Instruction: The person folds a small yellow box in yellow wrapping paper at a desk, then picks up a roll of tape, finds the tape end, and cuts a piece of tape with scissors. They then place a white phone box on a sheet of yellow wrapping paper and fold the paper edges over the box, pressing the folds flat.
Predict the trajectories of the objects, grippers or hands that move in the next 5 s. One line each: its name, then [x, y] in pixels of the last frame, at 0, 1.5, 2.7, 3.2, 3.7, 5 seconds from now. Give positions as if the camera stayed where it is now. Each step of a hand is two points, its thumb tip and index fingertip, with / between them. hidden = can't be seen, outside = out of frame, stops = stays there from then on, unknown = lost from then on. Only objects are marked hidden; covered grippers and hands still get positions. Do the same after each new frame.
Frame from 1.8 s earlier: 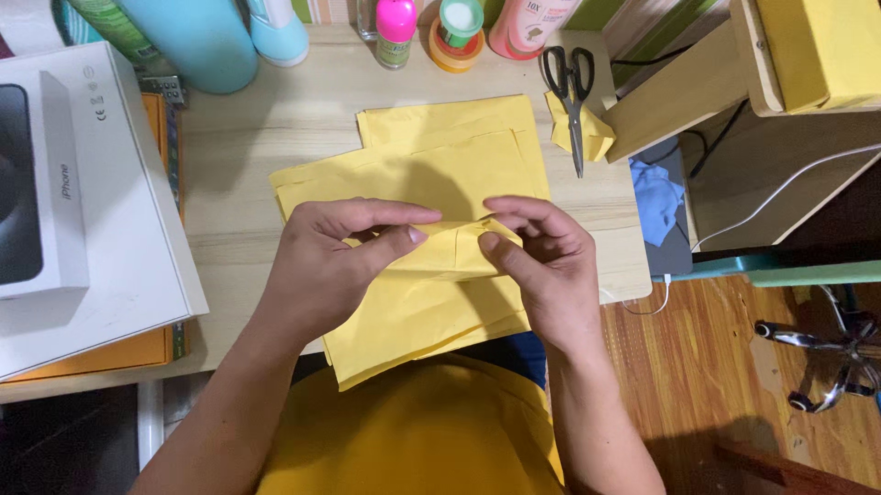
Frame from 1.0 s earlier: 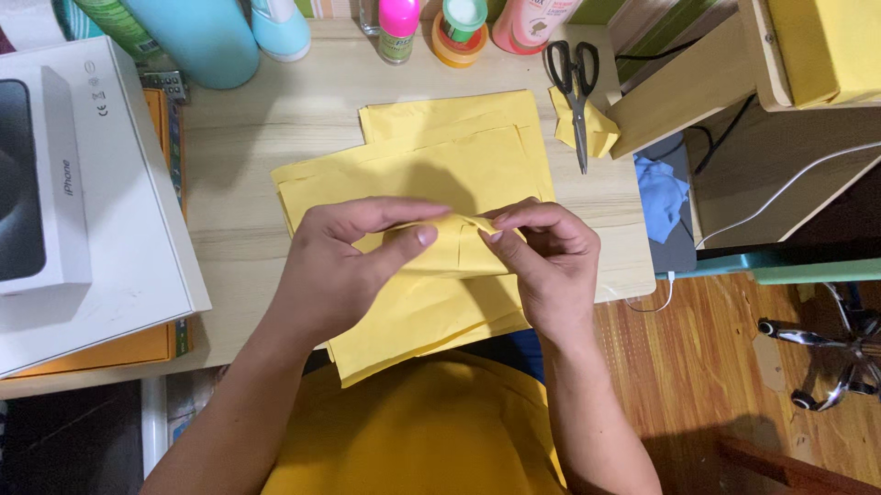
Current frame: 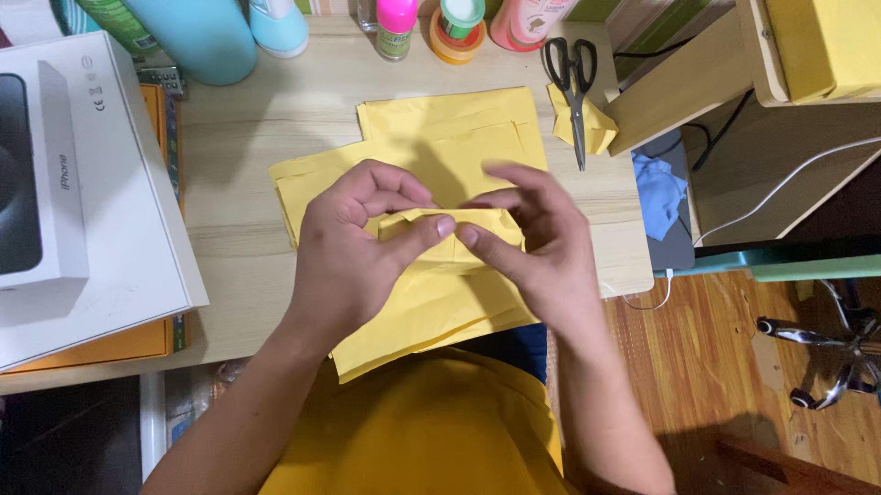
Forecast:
left hand: [449, 223]/[426, 202] [439, 220]/[458, 209] [452, 217]/[449, 206] [444, 205]/[445, 193] [449, 214]/[449, 203] [448, 220]/[464, 204]
right hand: [475, 238]/[492, 188] [472, 224]/[469, 202] [482, 225]/[482, 209] [550, 209]/[548, 171] [557, 190]/[574, 178] [495, 248]/[496, 191]

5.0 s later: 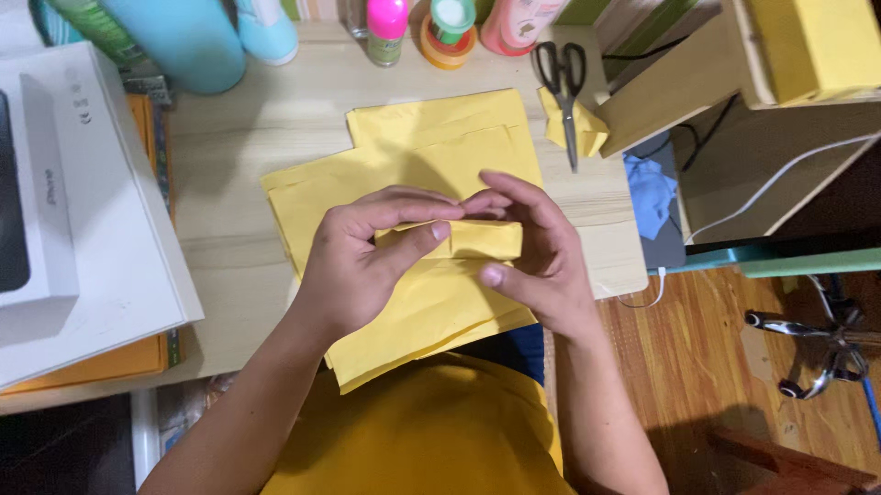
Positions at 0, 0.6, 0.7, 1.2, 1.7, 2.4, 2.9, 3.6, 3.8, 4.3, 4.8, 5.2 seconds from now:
flat yellow wrapped box: [449, 245] [448, 249] [447, 250] [446, 256] [451, 259] [451, 222] [472, 212] [471, 216] [471, 215] [469, 188] [465, 179] [459, 187]
yellow wrapping paper sheets: [413, 234] [413, 234] [413, 234] [413, 234] [413, 234] [442, 235] [454, 248] [452, 250] [452, 250] [447, 220] [440, 204] [438, 198]
left hand: [442, 230]/[458, 213] [427, 281]/[440, 219] [427, 283]/[442, 230] [418, 287]/[436, 243] [422, 287]/[432, 270] [452, 215]/[433, 146] [488, 195]/[499, 136] [490, 139]/[487, 138] [482, 157]/[484, 125] [488, 170]/[448, 81] [466, 361]/[483, 347] [468, 344]/[476, 333]
right hand: [490, 256]/[490, 198] [472, 282]/[473, 222] [472, 288]/[475, 214] [472, 288]/[462, 243] [469, 288]/[468, 253] [436, 253]/[460, 246] [490, 232]/[495, 208] [482, 259]/[483, 174] [480, 261]/[481, 169] [487, 224]/[476, 129] [495, 213]/[463, 126] [485, 224]/[453, 131]

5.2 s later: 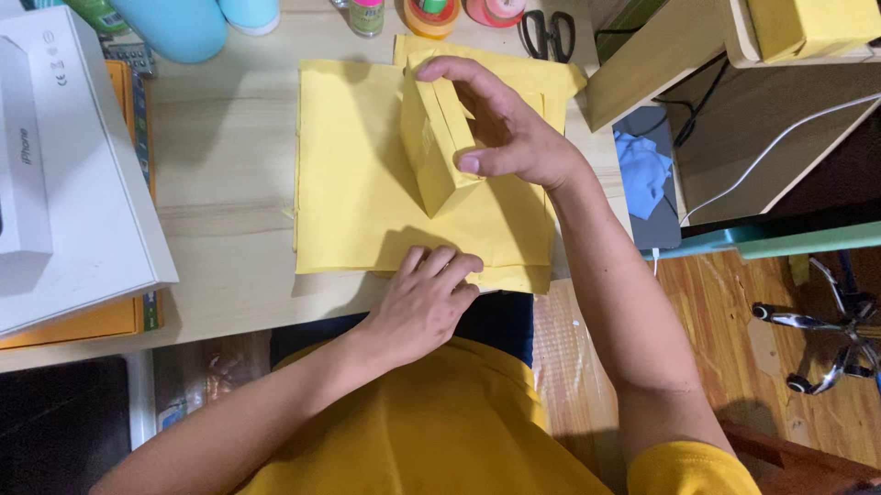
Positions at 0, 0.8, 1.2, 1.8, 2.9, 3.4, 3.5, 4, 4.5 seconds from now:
flat yellow wrapped box: [438, 138] [467, 150] [472, 158] [470, 156] [450, 133] [445, 142] [450, 160] [475, 210] [490, 219]
yellow wrapping paper sheets: [427, 168] [432, 188] stops
left hand: [455, 305]/[463, 295] [435, 59]/[467, 62] [445, 84]/[448, 78] [439, 92]/[436, 81] [456, 223]/[498, 125] [414, 151]/[441, 92] [415, 162]/[437, 105] [353, 218]/[378, 45] [461, 241]/[450, 184]
right hand: [464, 172]/[431, 82] [494, 182]/[418, 111] [496, 182]/[418, 118] [500, 179]/[420, 118] [500, 167]/[413, 110] [453, 211]/[489, 93] [429, 198]/[449, 152] [481, 231]/[492, 191] [538, 252]/[551, 203]

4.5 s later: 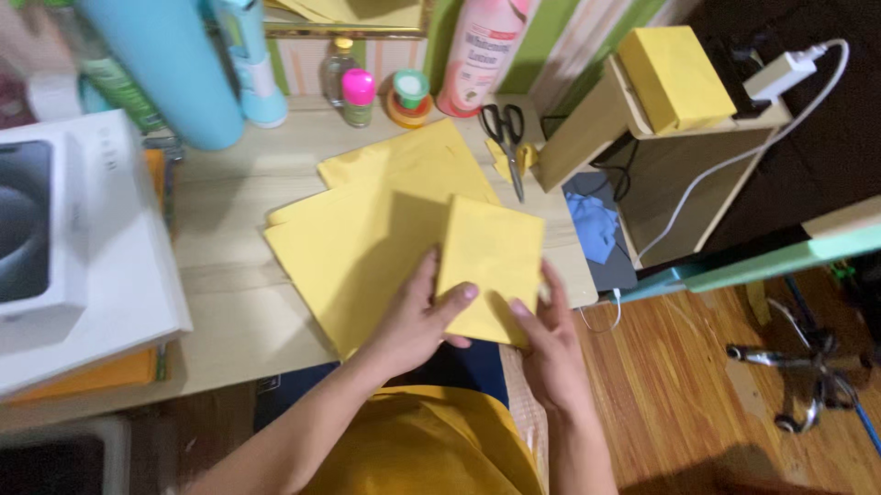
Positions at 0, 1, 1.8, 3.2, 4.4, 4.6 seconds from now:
flat yellow wrapped box: [490, 271] [559, 230] stops
thick yellow wrapped box: [674, 77] [706, 80] [577, 234] [556, 195] stops
roll of tape: [61, 96] hidden hidden hidden [166, 93] [243, 162]
yellow wrapping paper sheets: [385, 234] [394, 235] [390, 236] [379, 227] [386, 210] [386, 210]
left hand: [468, 286]/[457, 243] [436, 283]/[417, 219] [439, 284]/[422, 219] [137, 73]/[131, 75] [30, 22]/[50, 25] outside
right hand: [530, 295]/[538, 258] [673, 125]/[776, 82] [555, 281]/[607, 243] [424, 322]/[421, 281] [115, 121]/[77, 21] [194, 149]/[201, 99]

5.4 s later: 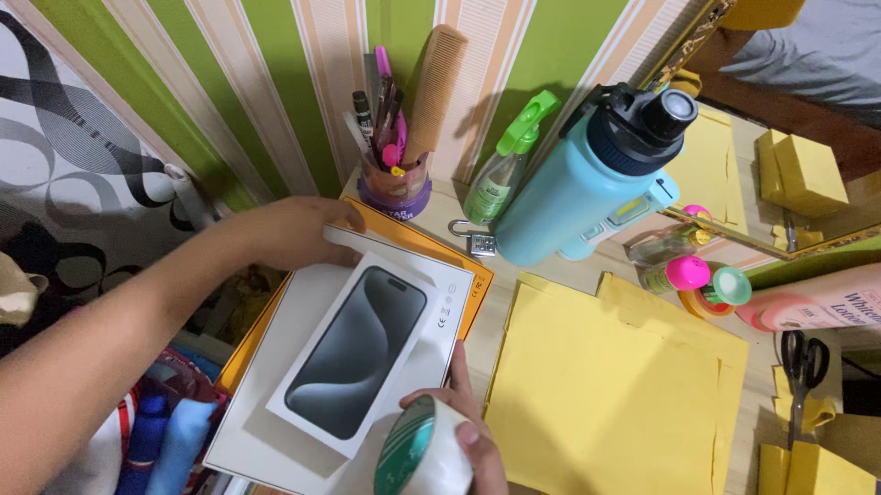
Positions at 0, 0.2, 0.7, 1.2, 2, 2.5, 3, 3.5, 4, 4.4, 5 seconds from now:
flat yellow wrapped box: [778, 474] [778, 474] [778, 474] [778, 474] [778, 474] [778, 474] [778, 474] [778, 474] outside outside outside
thick yellow wrapped box: [829, 472] [829, 472] [829, 472] [829, 472] [829, 472] [829, 472] [829, 472] [829, 472] outside outside outside
roll of tape: [424, 451] [449, 452] [476, 469] [468, 430] [447, 389] outside outside outside outside outside outside
black-handled scissors: [801, 382] [801, 382] [801, 382] [801, 382] [801, 382] [801, 382] [784, 383] [779, 403] [771, 427] outside [620, 401]
white iPhone box: [355, 353] [372, 360] [403, 390] [377, 365] [366, 320] [352, 315] stops
large flat white box: [344, 378] [361, 380] [389, 408] [369, 389] [358, 351] [366, 353] stops
flat orange box: [372, 302] [384, 310] [410, 344] [394, 339] [361, 329] [447, 385] stops
left hand: [359, 263]/[353, 226] [375, 270]/[351, 234] [406, 282]/[360, 250] [364, 260]/[323, 248] [357, 227]/[301, 224] [729, 427]/[740, 414] [776, 385]/[791, 381] [815, 422]/[803, 404] [781, 437]/[761, 421] outside/[760, 494] [627, 419]/[604, 408]
right hand: [470, 401]/[445, 356] [494, 420]/[458, 380] [538, 458]/[499, 383] [529, 428]/[487, 367] [503, 379]/[456, 347] outside outside outside outside outside outside

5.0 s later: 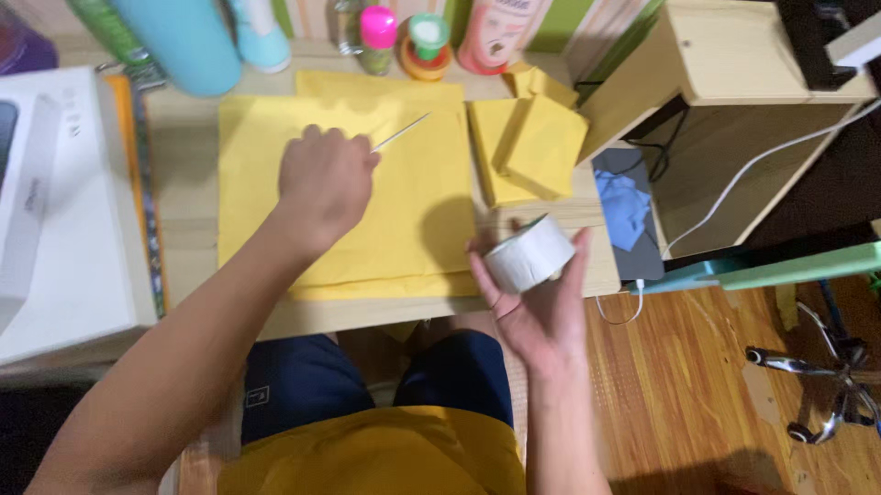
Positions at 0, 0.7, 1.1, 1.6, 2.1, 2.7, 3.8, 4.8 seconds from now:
roll of tape: [529, 253] [405, 298] [431, 303] [452, 326] [450, 371] [453, 333] [443, 303] [450, 295]
black-handled scissors: [361, 151] [326, 211] stops
left hand: [373, 162]/[360, 169] [379, 320]/[400, 293] [415, 327]/[418, 254] [423, 338]/[437, 266] [421, 418]/[425, 378] [437, 385]/[426, 330] [425, 352]/[434, 318] [441, 359]/[440, 335]
right hand: [590, 233]/[515, 224] [456, 315]/[445, 246] [403, 358]/[480, 281] [453, 371]/[486, 274] [435, 433]/[455, 313] [418, 373]/[471, 335] [431, 349]/[448, 319] [439, 348]/[451, 313]

